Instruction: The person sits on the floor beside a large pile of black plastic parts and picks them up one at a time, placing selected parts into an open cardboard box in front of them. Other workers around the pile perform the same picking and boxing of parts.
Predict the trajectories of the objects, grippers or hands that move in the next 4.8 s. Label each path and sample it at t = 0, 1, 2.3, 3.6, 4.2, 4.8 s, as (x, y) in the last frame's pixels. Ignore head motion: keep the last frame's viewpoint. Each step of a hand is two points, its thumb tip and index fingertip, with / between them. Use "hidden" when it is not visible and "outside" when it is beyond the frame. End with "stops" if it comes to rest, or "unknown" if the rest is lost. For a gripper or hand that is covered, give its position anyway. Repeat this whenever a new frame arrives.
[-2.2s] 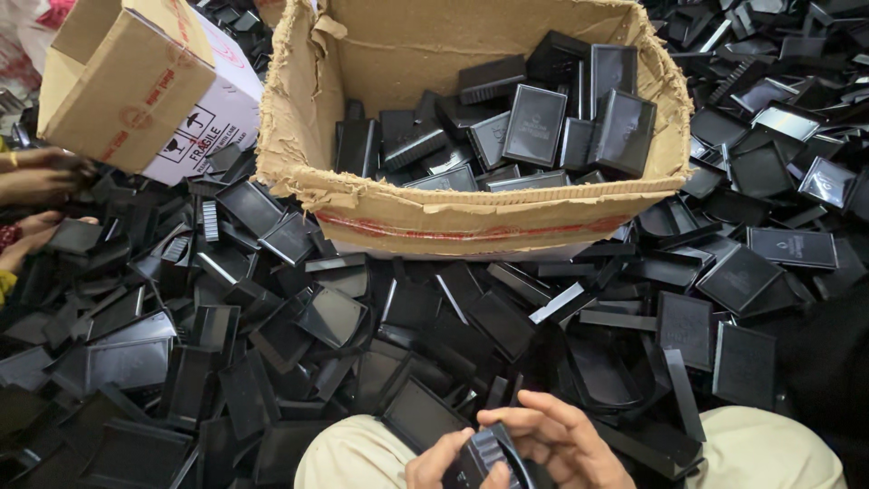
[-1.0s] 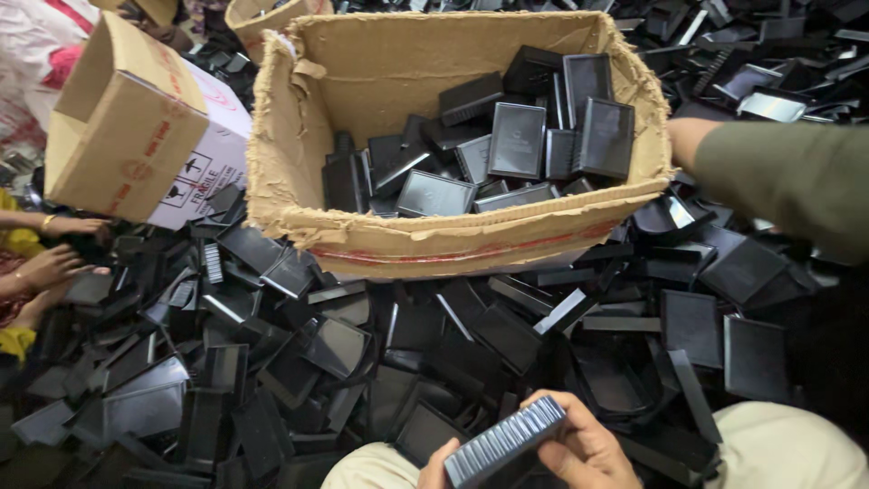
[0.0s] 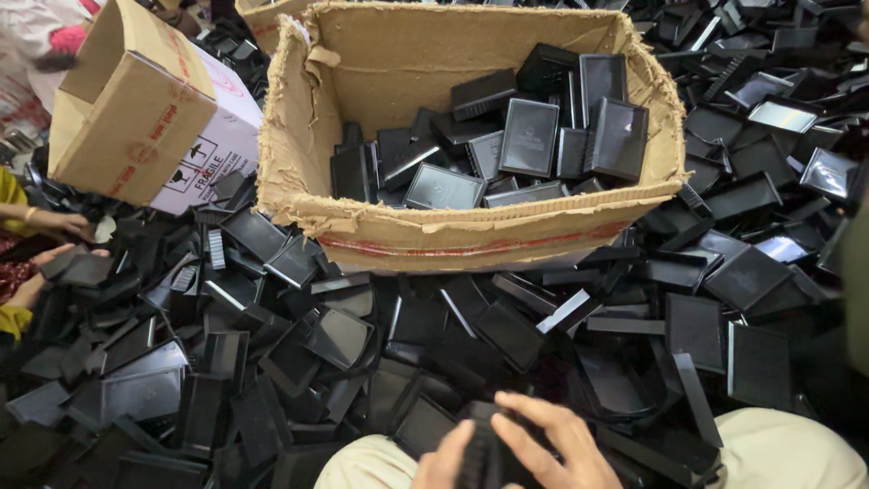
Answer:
black ribbed plastic case: (486, 451) (535, 451) (551, 449) hidden hidden hidden
black plastic case half: hidden hidden hidden (416, 468) (497, 452) hidden
black plastic lid: hidden hidden hidden (348, 460) (479, 456) hidden
left hand: (501, 465)/(464, 411) (472, 435)/(465, 425) (528, 471)/(525, 432) (376, 481)/(335, 481) (486, 476)/(468, 435) outside/(457, 466)
right hand: (512, 482)/(509, 425) (582, 480)/(550, 424) (589, 464)/(560, 403) outside/(438, 461) (520, 472)/(500, 389) (563, 266)/(574, 233)

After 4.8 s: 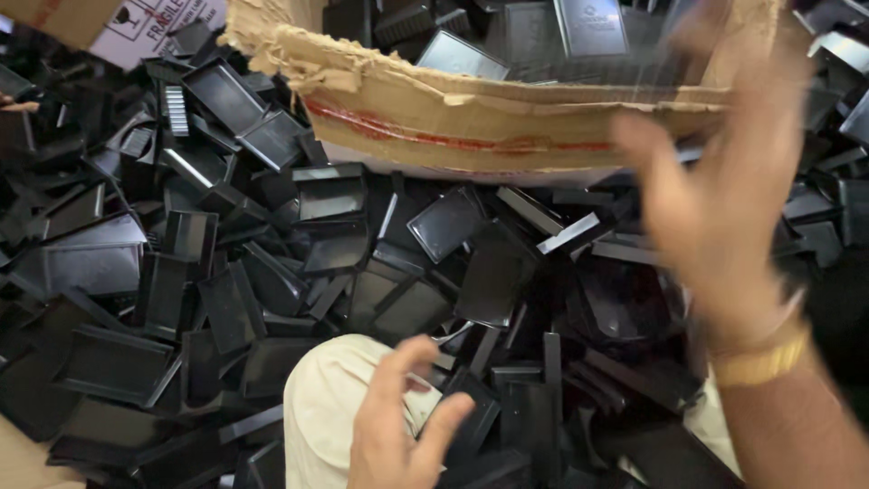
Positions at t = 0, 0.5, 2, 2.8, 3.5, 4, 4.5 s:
flat black plastic tray: hidden hidden (381, 389) (373, 392) (393, 400) (405, 349) (425, 370)
left hand: (463, 424)/(439, 373) (469, 471)/(454, 411) (394, 427)/(354, 384) (391, 434)/(343, 389) (410, 443)/(361, 393) (467, 432)/(447, 391) outside/(541, 452)
right hand: (609, 169)/(637, 127) (508, 443)/(483, 381) (567, 95)/(644, 29) (580, 182)/(554, 157) outside/(523, 456) unknown

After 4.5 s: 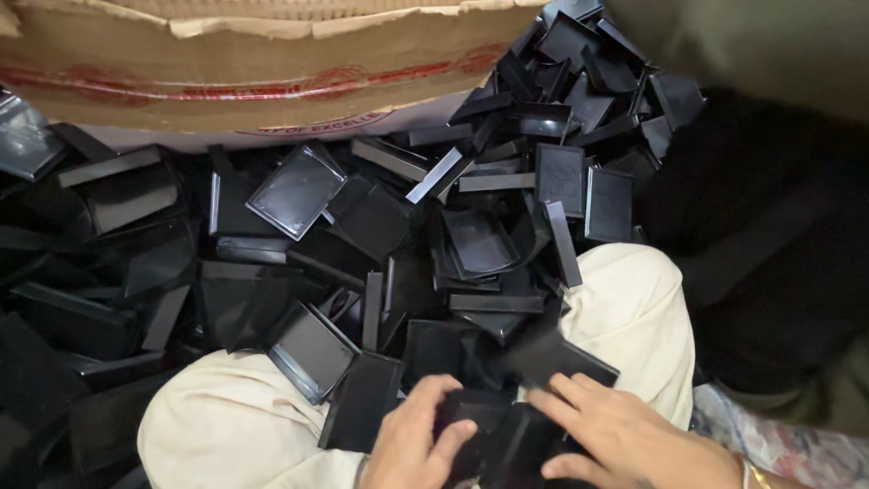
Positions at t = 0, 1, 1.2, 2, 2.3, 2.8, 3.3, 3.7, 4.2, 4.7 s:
black ribbed plastic case: (559, 364) (559, 364) (567, 383) (483, 338) (469, 334) (453, 328) (484, 304) (390, 90) outside outside
right hand: (564, 472)/(539, 396) (563, 458)/(549, 405) (575, 457)/(566, 436) (548, 235)/(473, 245) (556, 249)/(463, 258) (548, 275)/(449, 270) (571, 262)/(487, 243) (520, 260)/(512, 234) (520, 367)/(524, 334) (555, 360)/(539, 292)

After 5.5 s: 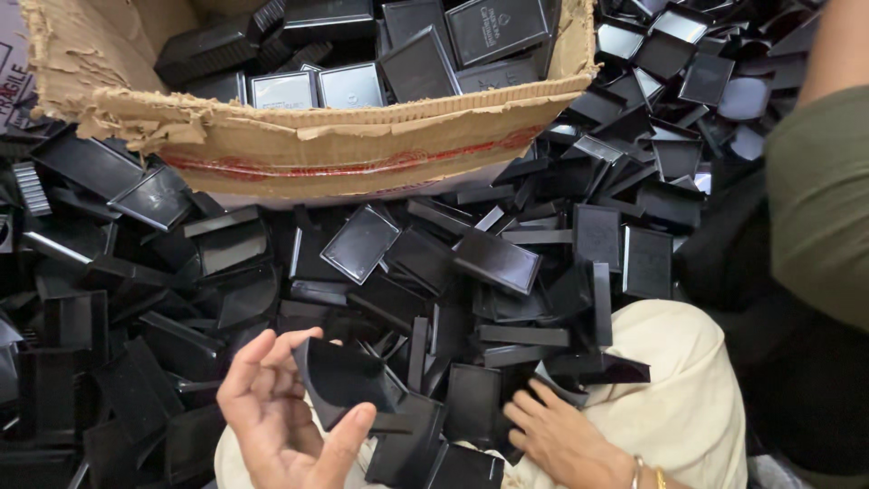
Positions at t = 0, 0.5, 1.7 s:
curved black plastic part: (346, 384) (467, 422) (423, 379)
left hand: (366, 407)/(256, 341) (470, 429)/(456, 358) (393, 432)/(377, 391)
right hand: (530, 455)/(523, 435) (514, 460)/(519, 432) (459, 469)/(444, 417)

